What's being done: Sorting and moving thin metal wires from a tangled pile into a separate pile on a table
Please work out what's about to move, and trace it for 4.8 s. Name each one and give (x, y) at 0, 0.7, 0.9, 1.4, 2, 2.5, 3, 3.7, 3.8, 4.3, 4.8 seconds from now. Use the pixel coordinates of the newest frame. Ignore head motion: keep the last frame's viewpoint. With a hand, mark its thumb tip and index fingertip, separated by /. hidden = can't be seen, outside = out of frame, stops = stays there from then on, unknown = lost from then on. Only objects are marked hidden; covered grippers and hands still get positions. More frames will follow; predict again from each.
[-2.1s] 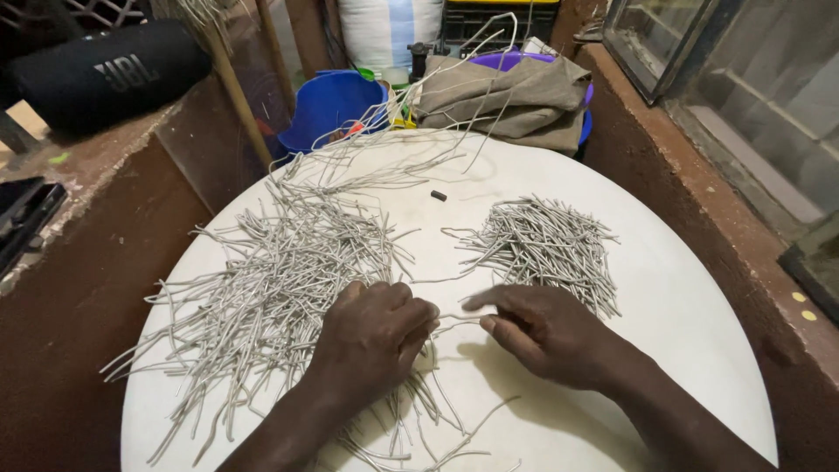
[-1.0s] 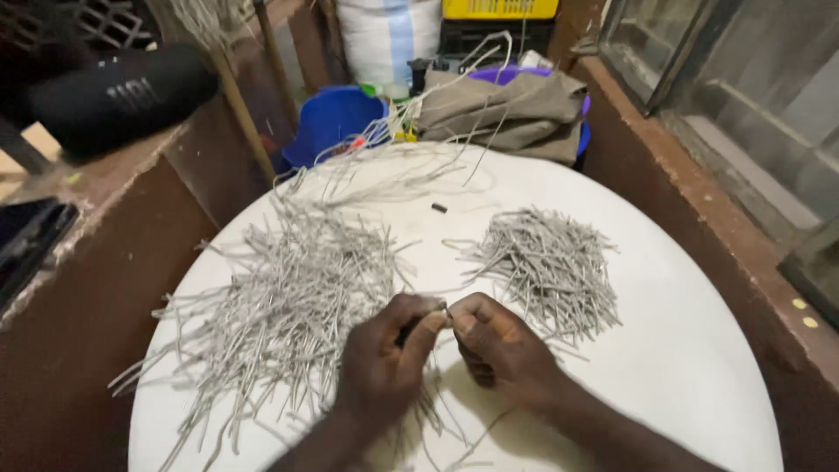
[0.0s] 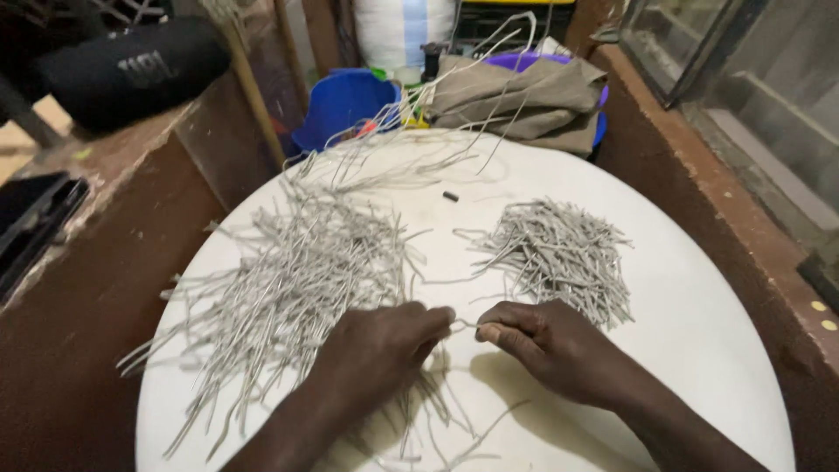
short thin metal wire: (465, 324) (454, 302) (446, 305) (461, 321) (449, 342) (451, 310) (459, 315) (446, 301) (446, 308) (448, 308) (480, 335)
left hand: (440, 334)/(446, 328) (433, 315)/(449, 299) (427, 318)/(440, 296) (428, 348)/(447, 310) (436, 361)/(455, 277) (426, 322)/(428, 319) (444, 319)/(445, 320) (434, 303)/(458, 319) (435, 312)/(447, 319) (433, 304)/(454, 309) (447, 360)/(457, 347)
right hand: (484, 332)/(482, 343) (475, 308)/(455, 319) (455, 323)/(443, 335) (494, 335)/(468, 313) (452, 349)/(454, 340) (487, 316)/(471, 303) (480, 321)/(468, 316) (461, 309)/(446, 327) (456, 318)/(456, 343) (459, 316)/(456, 342) (502, 347)/(502, 355)

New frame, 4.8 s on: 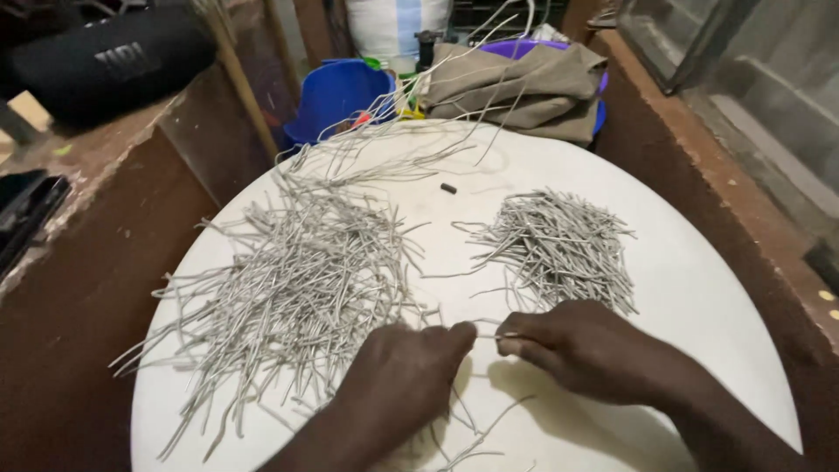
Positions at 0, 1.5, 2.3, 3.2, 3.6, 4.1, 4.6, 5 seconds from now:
short thin metal wire: (485, 336) (480, 345) (449, 311) (469, 307) (483, 310) hidden hidden hidden
long curved metal wire: (497, 421) (497, 421) (497, 421) (497, 421) (497, 421) (489, 407) (485, 399) (479, 383)
left hand: (451, 362)/(461, 349) (439, 366)/(455, 345) (438, 312)/(450, 301) (434, 311)/(458, 301) (476, 325)/(486, 276) (517, 462)/(523, 406) (466, 395)/(472, 395) (452, 379)/(456, 374)
right hand: (508, 349)/(507, 356) (507, 359)/(487, 343) (455, 323)/(447, 351) (468, 326)/(440, 312) (497, 309)/(482, 326) (545, 239)/(555, 226) (458, 283)/(469, 289) (467, 286)/(481, 284)

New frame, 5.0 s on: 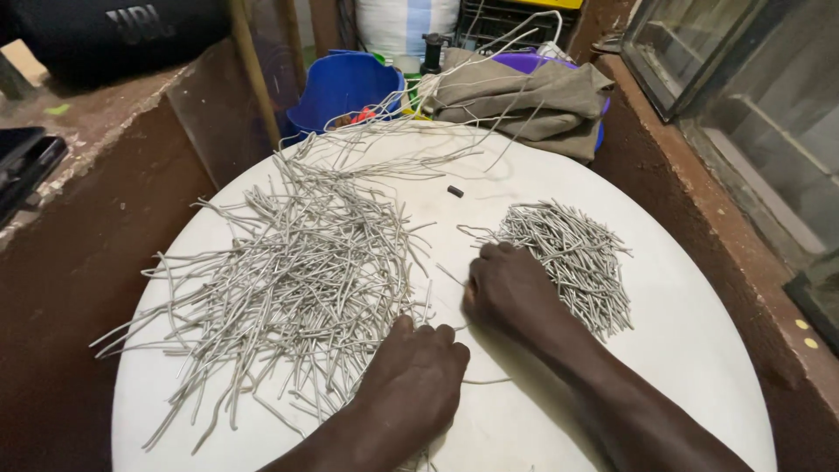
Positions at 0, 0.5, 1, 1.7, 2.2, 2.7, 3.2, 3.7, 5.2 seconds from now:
long curved metal wire: (477, 382) (494, 386) (485, 391) (476, 393) stops
left hand: (450, 376)/(453, 372) (490, 365)/(495, 346) (469, 372)/(466, 379) (456, 398)/(451, 381) (458, 378)/(464, 362) (455, 391)/(450, 382) (440, 391)/(446, 379) (445, 389)/(455, 361) (147, 204)/(56, 161)
right hand: (469, 286)/(482, 284) (494, 276)/(503, 276) (548, 291)/(564, 231) (536, 251)/(536, 219) (545, 249)/(545, 225) (565, 292)/(552, 276) (568, 242)/(559, 230) (591, 309)/(610, 284) (561, 270)/(556, 260)

